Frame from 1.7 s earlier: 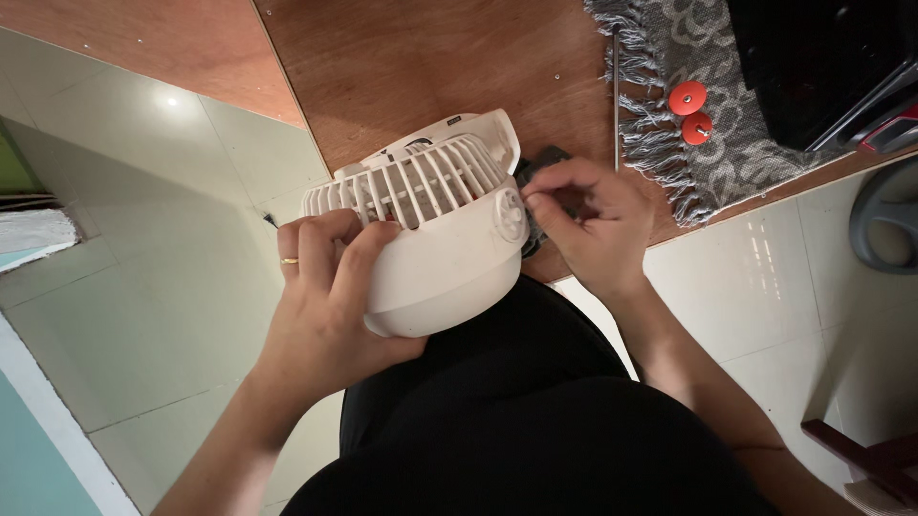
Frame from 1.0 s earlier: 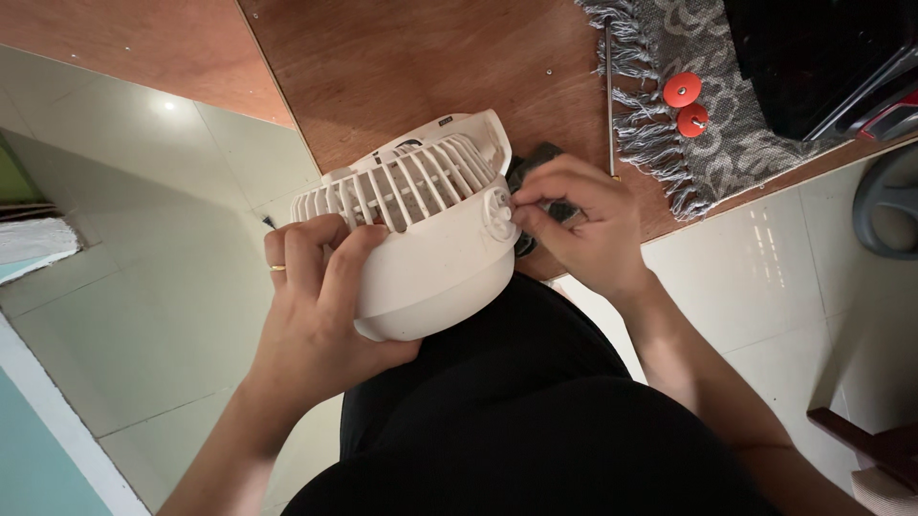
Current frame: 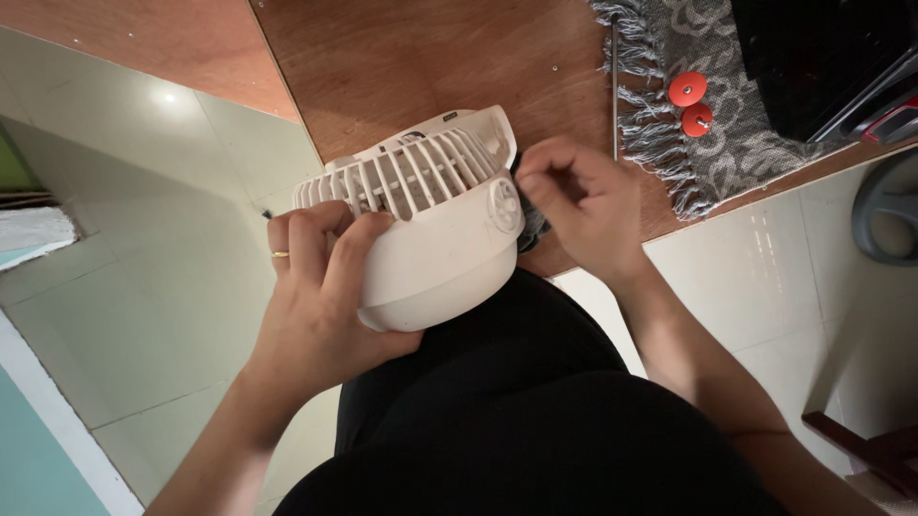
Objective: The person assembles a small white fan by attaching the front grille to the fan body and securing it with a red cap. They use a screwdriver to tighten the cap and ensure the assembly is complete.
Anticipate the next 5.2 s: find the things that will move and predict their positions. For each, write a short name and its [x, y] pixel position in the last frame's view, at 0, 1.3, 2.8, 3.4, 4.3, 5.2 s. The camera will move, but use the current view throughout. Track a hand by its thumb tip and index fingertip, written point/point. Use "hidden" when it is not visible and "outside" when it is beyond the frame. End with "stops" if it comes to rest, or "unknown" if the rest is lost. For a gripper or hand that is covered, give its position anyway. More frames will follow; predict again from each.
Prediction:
white fan head: [416, 229] [426, 237] [416, 280] [424, 287] [412, 294] [417, 291]
white U-shaped fan stand: [445, 125] [399, 103] [394, 78] stops
left hand: [407, 317]/[387, 220] [391, 296]/[396, 249] [446, 371]/[369, 292] [445, 373]/[362, 304] [443, 375]/[354, 311] [449, 369]/[360, 311]
right hand: [532, 176]/[533, 167] [482, 143]/[485, 76] [401, 155]/[405, 147] [406, 184]/[412, 177] [452, 212]/[454, 208] [451, 224]/[438, 218]

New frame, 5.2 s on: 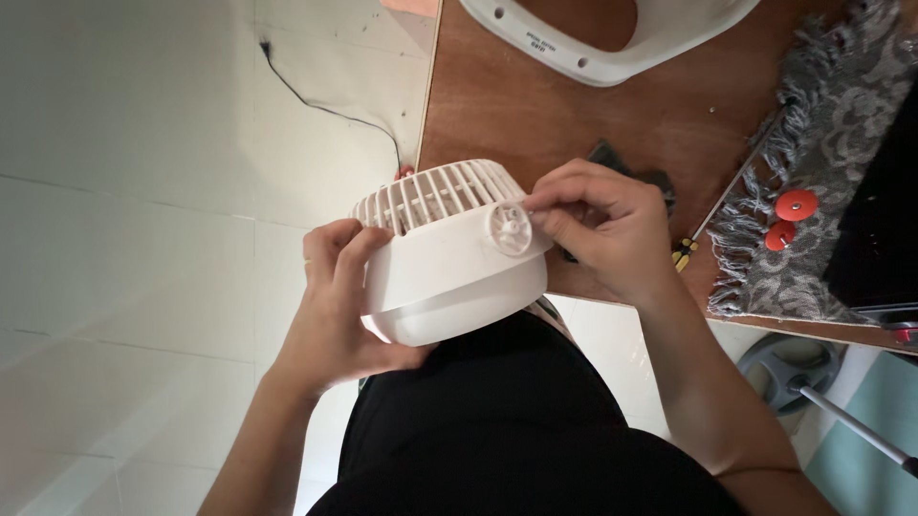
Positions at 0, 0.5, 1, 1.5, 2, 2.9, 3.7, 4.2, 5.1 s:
left hand: [426, 342]/[384, 231] [428, 343]/[392, 233] [431, 352]/[398, 238] [432, 361]/[399, 236] [430, 358]/[399, 236] [422, 349]/[386, 238] [425, 333]/[391, 199] [425, 334]/[401, 203] [425, 332]/[393, 210]
right hand: [539, 216]/[533, 203] [540, 211]/[559, 186] [536, 212]/[562, 180] [532, 208]/[555, 191] [540, 210]/[544, 196] [590, 192]/[588, 185] [594, 190]/[595, 179] [556, 225]/[554, 213] [527, 214]/[537, 199]

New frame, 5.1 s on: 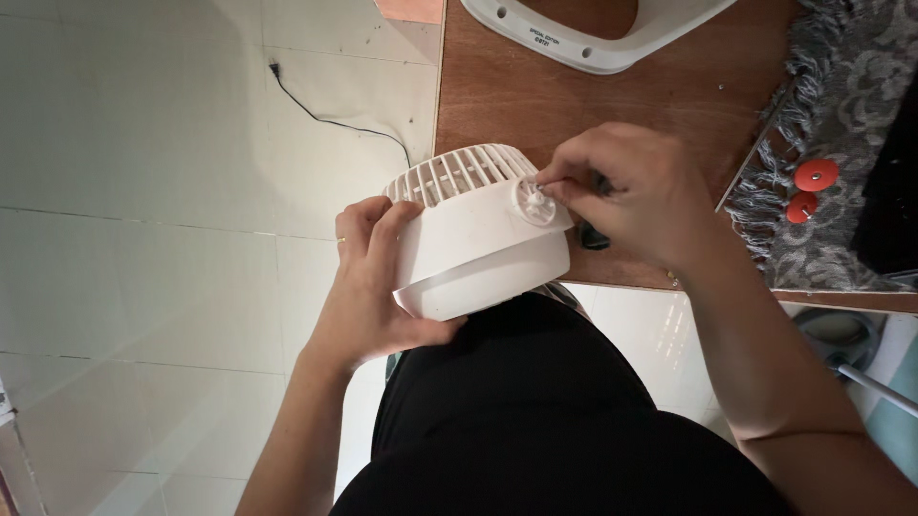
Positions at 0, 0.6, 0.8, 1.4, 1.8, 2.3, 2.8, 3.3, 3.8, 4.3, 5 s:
white fan head: [476, 232] [477, 228] [476, 226] [477, 223] [479, 224] [481, 226] [483, 228] [497, 214] [567, 156] [622, 158] [759, 140]
white U-shaped fan stand: [595, 36] [595, 36] [595, 36] [595, 36] [595, 36] [595, 36] [595, 36] [595, 36] [631, 41] [691, 47] [786, 85]
left hand: [458, 320]/[415, 202] [457, 319]/[416, 200] [458, 316]/[414, 199] [457, 316]/[415, 199] [461, 316]/[417, 199] [459, 318]/[416, 197] [462, 319]/[414, 199] [462, 304]/[429, 172] [513, 259]/[519, 84] [543, 269]/[607, 91] [639, 237]/[747, 40]
right hand: [547, 190]/[555, 173] [551, 186]/[548, 161] [555, 189]/[553, 159] [558, 191]/[548, 175] [561, 193]/[548, 177] [564, 198]/[550, 179] [565, 195]/[556, 177] [691, 86]/[802, 6] [700, 89]/[743, 29] [737, 121]/[791, 53] [781, 88]/[737, 72]

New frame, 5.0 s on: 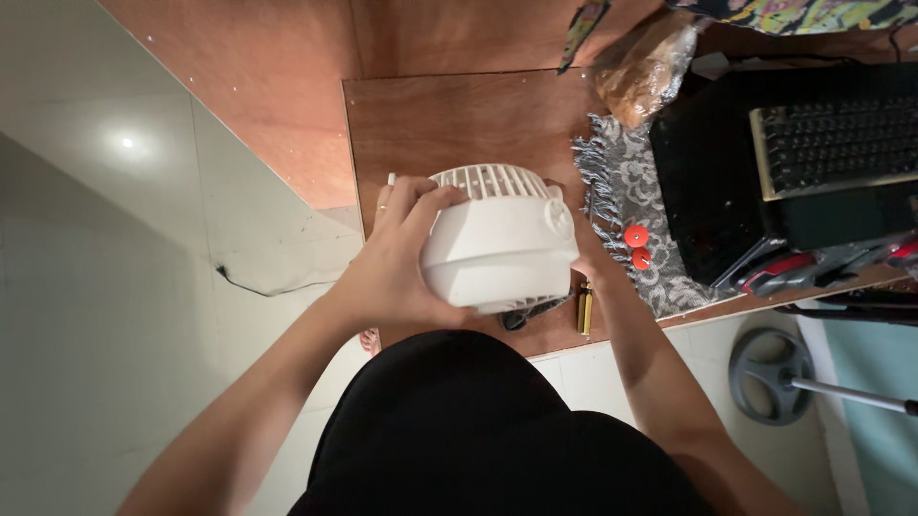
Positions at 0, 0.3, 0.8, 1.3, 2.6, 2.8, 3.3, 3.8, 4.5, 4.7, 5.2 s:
white fan head: [495, 241] [494, 229] [486, 235] [472, 233] [444, 232] [456, 226] [471, 209] [480, 214] [491, 207] stops
white U-shaped fan stand: [554, 198] [558, 208] [546, 217] [545, 227] [398, 221] [396, 220] [397, 225] [402, 230] [382, 207] [394, 210] [393, 209]
left hand: [466, 316]/[459, 200] [463, 285]/[462, 179] [462, 278]/[470, 172] [463, 278]/[470, 172] [387, 243]/[384, 177] [382, 244]/[384, 185] [380, 247]/[383, 190] [381, 243]/[385, 186] [406, 296]/[339, 192] [407, 300]/[351, 192] [399, 296]/[350, 190]
right hand: [554, 200]/[532, 197] [527, 239]/[537, 195] [519, 242]/[532, 200] [561, 257]/[587, 163] [497, 279]/[481, 184] [506, 271]/[495, 180] [526, 262]/[519, 168] [527, 259]/[526, 177] [513, 238]/[510, 152] [510, 237]/[511, 146] [498, 239]/[512, 137]

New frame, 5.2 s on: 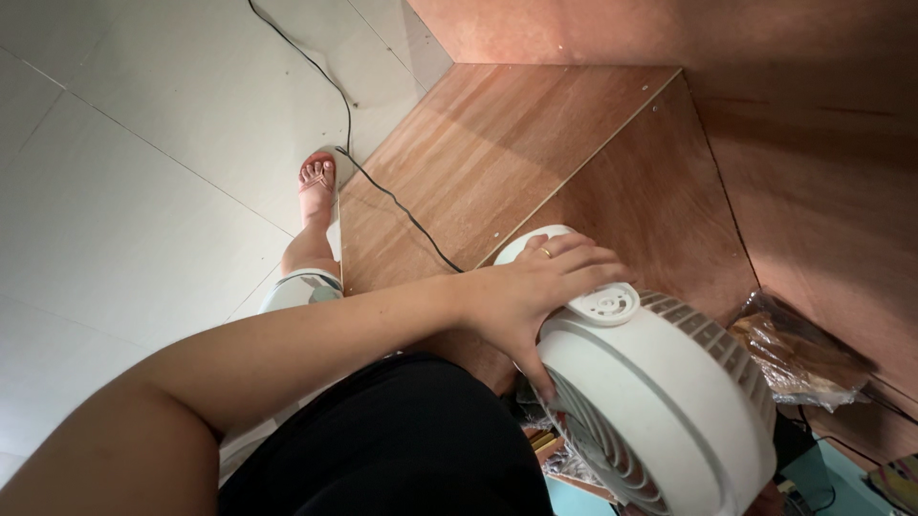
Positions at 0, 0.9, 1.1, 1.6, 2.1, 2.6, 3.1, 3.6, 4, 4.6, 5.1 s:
white fan head: [657, 406] [633, 368] [637, 369] [636, 360] [630, 348] [632, 348] [628, 348] [627, 351] [624, 360] [620, 363] [621, 373]
white U-shaped fan stand: [585, 287] [563, 269] [560, 264] [558, 257] [558, 252] [571, 260] [575, 259] [580, 257] [563, 256] [571, 255] [581, 259]
left hand: [540, 401]/[627, 278] [539, 359]/[623, 250] [536, 357]/[617, 245] [534, 348]/[615, 244] [546, 338]/[619, 239] [602, 280]/[616, 249] [606, 279]/[621, 253] [613, 262]/[613, 248] [597, 242]/[607, 246] [598, 275]/[601, 255] [602, 279]/[606, 259]
right hand: [643, 444]/[756, 419] [597, 440]/[705, 428] [599, 446]/[710, 429] [599, 432]/[711, 426] [598, 425]/[701, 406] [595, 420]/[700, 407] [588, 415]/[700, 411] [585, 421]/[705, 409] [594, 428]/[700, 417] [589, 432]/[694, 419] [583, 444]/[693, 427]

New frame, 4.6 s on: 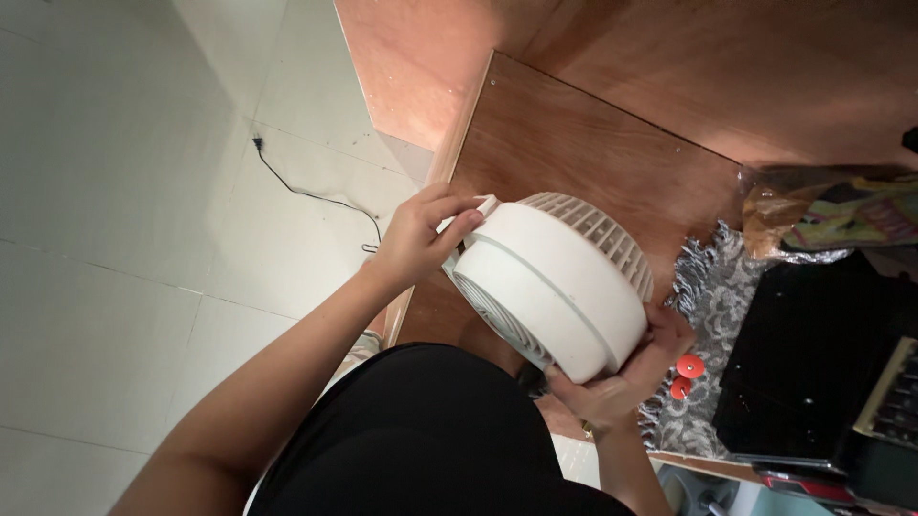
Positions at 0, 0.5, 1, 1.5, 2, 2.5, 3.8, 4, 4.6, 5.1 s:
white fan head: [554, 284] [553, 291] [548, 291] [551, 292] [546, 289] [543, 281] [583, 271] [581, 269] [576, 273] [563, 250]
white U-shaped fan stand: [473, 215] [479, 214] [479, 209] [489, 203] [484, 204] [484, 199] [573, 316] [575, 314] [560, 308] [569, 309]
left hand: [480, 216]/[484, 201] [480, 216]/[486, 202] [480, 209]/[483, 201] [485, 209]/[473, 210] [479, 207]/[482, 203] [472, 205]/[487, 193] [504, 294]/[611, 264] [509, 296]/[603, 267] [491, 289]/[607, 276] [499, 261]/[609, 263]
right hand: [556, 357]/[646, 307] [546, 367]/[647, 314] [543, 366]/[639, 324] [542, 362]/[638, 323] [535, 361]/[635, 319] [529, 347]/[625, 301] [550, 324]/[591, 291] [555, 319]/[591, 287] [541, 317]/[570, 285] [544, 316]/[581, 291]

